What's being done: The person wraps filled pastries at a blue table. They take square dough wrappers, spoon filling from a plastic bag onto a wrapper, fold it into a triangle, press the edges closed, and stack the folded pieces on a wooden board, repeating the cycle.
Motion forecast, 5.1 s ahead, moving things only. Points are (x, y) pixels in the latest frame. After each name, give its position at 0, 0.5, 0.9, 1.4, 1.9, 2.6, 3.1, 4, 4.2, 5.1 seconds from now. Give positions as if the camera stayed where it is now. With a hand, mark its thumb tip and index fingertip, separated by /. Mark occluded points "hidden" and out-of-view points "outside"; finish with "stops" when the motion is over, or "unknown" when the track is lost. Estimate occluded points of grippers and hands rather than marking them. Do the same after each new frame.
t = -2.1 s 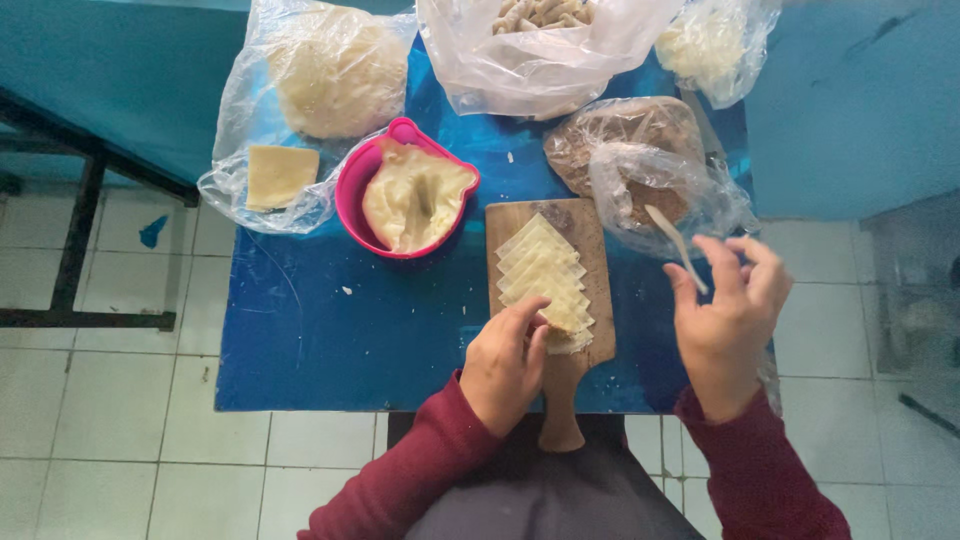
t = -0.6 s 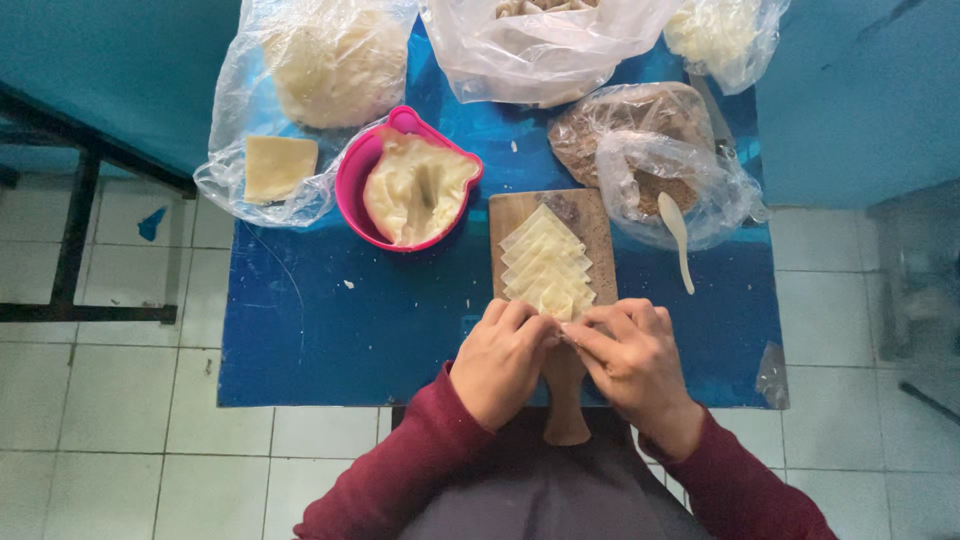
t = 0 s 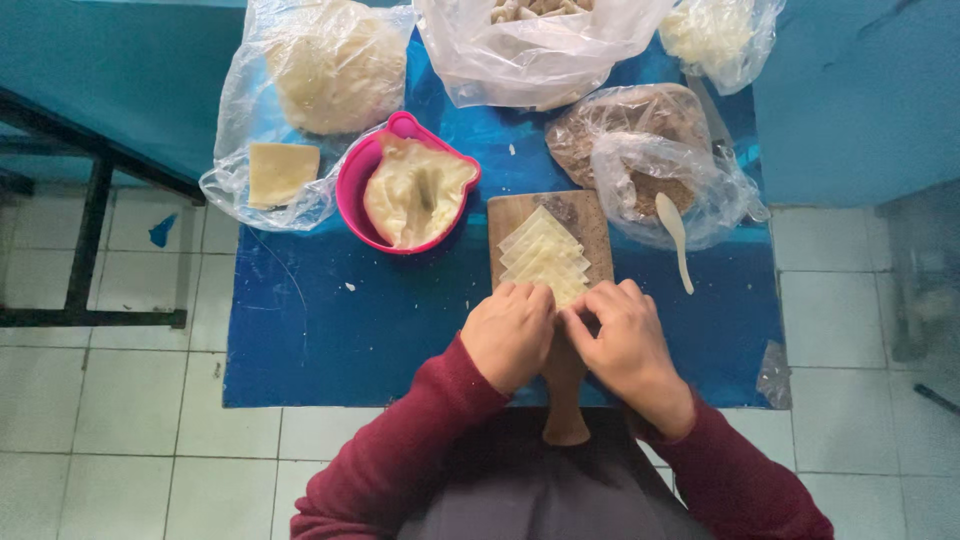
square dough wrapper: (561, 309) (557, 314) (557, 314) (554, 315) (555, 313) (557, 309) (558, 307) (559, 298) (558, 298) (562, 266)
left hand: (549, 323)/(544, 313) (537, 328)/(544, 316) (549, 331)/(545, 314) (546, 331)/(542, 315) (541, 323)/(540, 312) (537, 312)/(541, 304) (538, 322)/(541, 310) (536, 317)/(542, 301) (537, 318)/(540, 305) (536, 306)/(528, 285)
right hand: (564, 317)/(574, 315) (574, 323)/(566, 309) (570, 324)/(565, 309) (567, 333)/(563, 310) (571, 322)/(563, 309) (568, 313)/(571, 304) (571, 316)/(565, 306) (573, 304)/(567, 295) (571, 304)/(565, 294) (563, 268)/(568, 258)

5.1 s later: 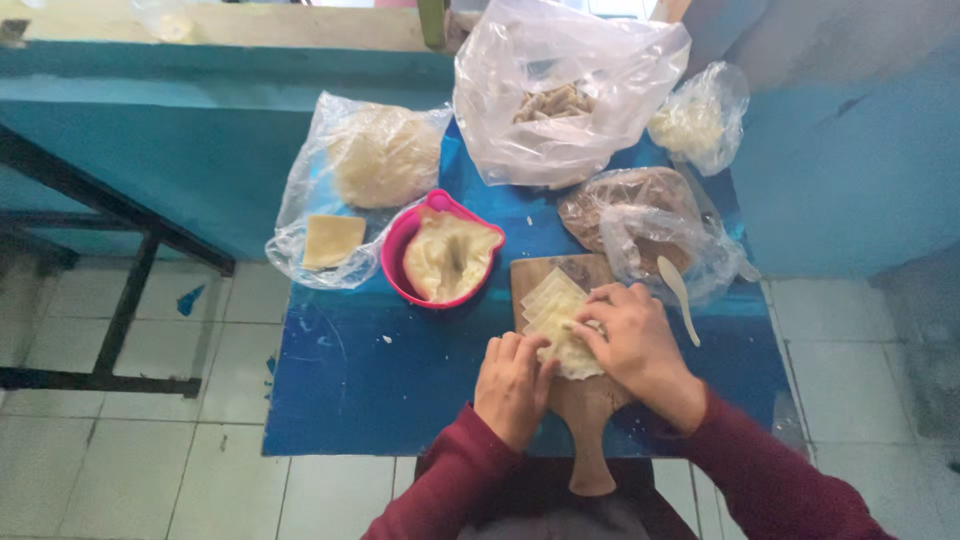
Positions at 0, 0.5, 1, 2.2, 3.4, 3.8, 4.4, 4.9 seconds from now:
cream plastic spoon: (681, 295) (681, 295) (672, 292) (697, 263) (700, 270) (697, 272) (692, 297) (609, 350)
square dough wrapper: (576, 326) (578, 116) hidden hidden hidden hidden hidden hidden
left hand: (553, 363)/(545, 343) (538, 362)/(541, 344) (526, 355)/(529, 339) (531, 360)/(533, 340) outside/(744, 539) outside (529, 366)/(529, 347) (542, 364)/(528, 361)
right hand: (577, 328)/(581, 319) (591, 144)/(610, 101) (662, 315)/(688, 297) (715, 262)/(707, 259) (730, 272)/(719, 270) (726, 275)/(714, 273) (729, 300)/(715, 298) (639, 367)/(629, 350)

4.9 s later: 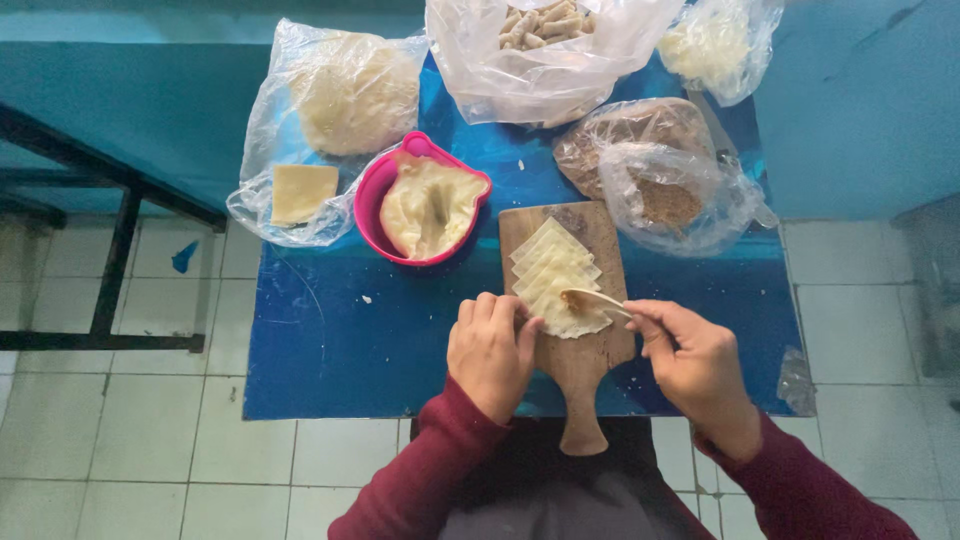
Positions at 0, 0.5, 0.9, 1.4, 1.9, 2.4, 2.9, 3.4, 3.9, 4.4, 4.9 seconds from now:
cream plastic spoon: (607, 305) (597, 318) (706, 217) (697, 225) stops
left hand: (537, 321)/(522, 317) (541, 324)/(531, 321) (549, 322)/(548, 306) (552, 322)/(555, 308) (555, 331)/(566, 306) (546, 339)/(560, 322) (557, 328)/(559, 313) (560, 320)/(554, 312) (551, 309)/(550, 306) (553, 322)/(552, 311) (550, 302)/(549, 304)
right hand: (639, 321)/(629, 303) (649, 363)/(617, 333) (712, 234)/(725, 234) (591, 329)/(599, 321) (586, 321)/(599, 307) (606, 348)/(584, 322) (584, 317)/(583, 310) (577, 316)/(584, 311) (574, 310)/(586, 295) (577, 321)/(573, 310) (581, 307)/(577, 295)

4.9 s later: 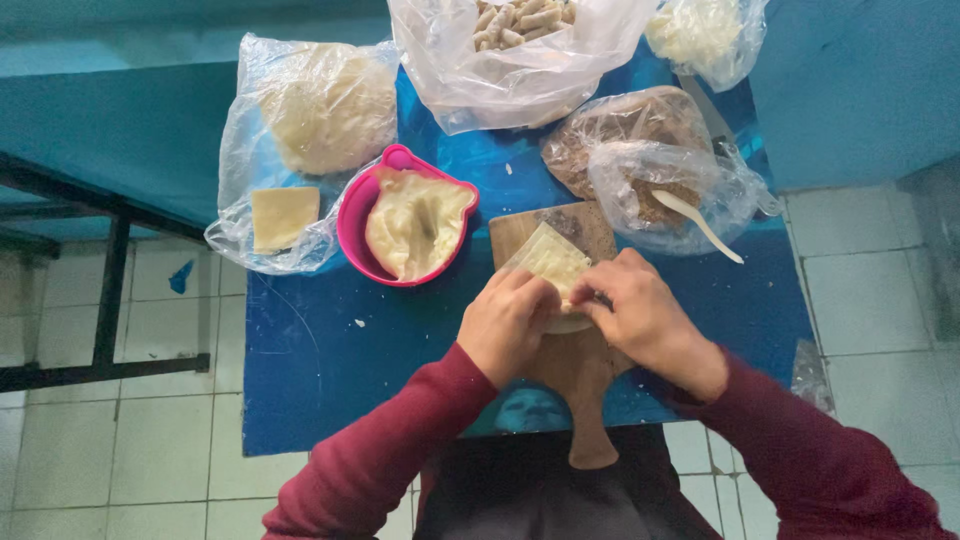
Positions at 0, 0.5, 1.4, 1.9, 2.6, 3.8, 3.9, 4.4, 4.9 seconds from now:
cream plastic spoon: (698, 219) (698, 219) (698, 219) (698, 219) (698, 219) (694, 215) (693, 210) (696, 197) (651, 274)
square dough wrapper: (567, 307) (563, 303) (557, 294) (555, 286) (551, 285) hidden hidden hidden hidden
left hand: (550, 306)/(549, 309) (536, 318)/(548, 305) (533, 311)/(542, 299) (542, 306)/(544, 295) (538, 297)/(539, 288) (540, 294)/(525, 283) (538, 293)/(523, 287) (535, 298)/(512, 293) (539, 312)/(515, 303)
right hand: (582, 308)/(577, 296) (584, 307)/(571, 298) (573, 304)/(563, 290) (566, 299)/(565, 291) (573, 299)/(558, 282) (691, 242)/(709, 213) (702, 235)/(711, 213) (718, 190)/(710, 197) (678, 270)/(665, 273)

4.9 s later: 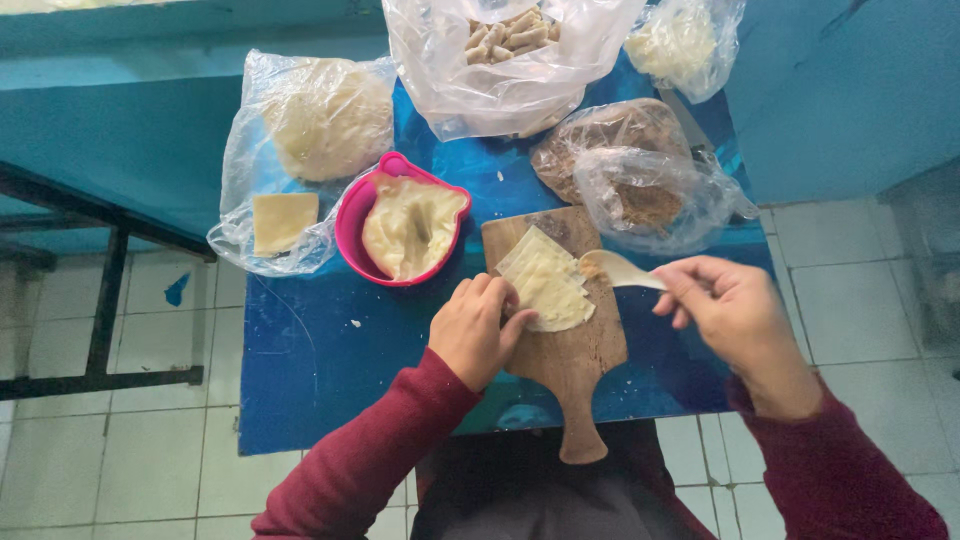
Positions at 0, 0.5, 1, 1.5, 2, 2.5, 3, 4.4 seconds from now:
cream plastic spoon: (639, 278) (582, 306) (690, 226) (669, 230) stops
left hand: (531, 315)/(508, 306) (525, 319)/(506, 313) (530, 313)/(525, 306) (545, 306)/(543, 288) (541, 310)/(548, 283) (536, 326)/(545, 309) (549, 337)/(540, 313) (530, 311)/(532, 291)
right hand: (665, 273)/(653, 277) (631, 342)/(602, 312) (703, 253)/(708, 243) (582, 315)/(594, 302) (575, 309)/(582, 294) (565, 317)/(569, 292) (571, 314)/(569, 304) (554, 295)/(569, 292)

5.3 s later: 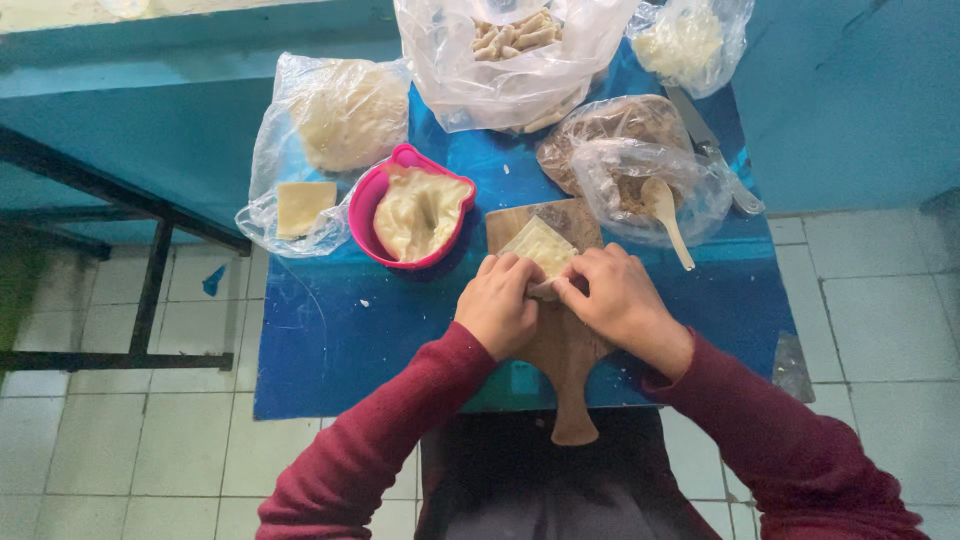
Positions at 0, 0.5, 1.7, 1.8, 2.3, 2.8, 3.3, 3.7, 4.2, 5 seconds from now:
left hand: (529, 295)/(535, 280) (533, 300)/(533, 282) (530, 304)/(526, 277) (535, 310)/(533, 294) (538, 304)/(540, 272) (542, 314)/(551, 293) (549, 286)/(540, 288) (541, 286)/(541, 283) (540, 305)/(544, 297) (540, 304)/(540, 294)
right hand: (556, 285)/(571, 282) (555, 284)/(571, 283) (552, 279)/(569, 283) (552, 279)/(569, 283) (558, 301)/(565, 288) (581, 315)/(563, 297) (560, 287)/(574, 289) (572, 289)/(564, 281) (569, 300)/(568, 293) (568, 298)/(562, 289)

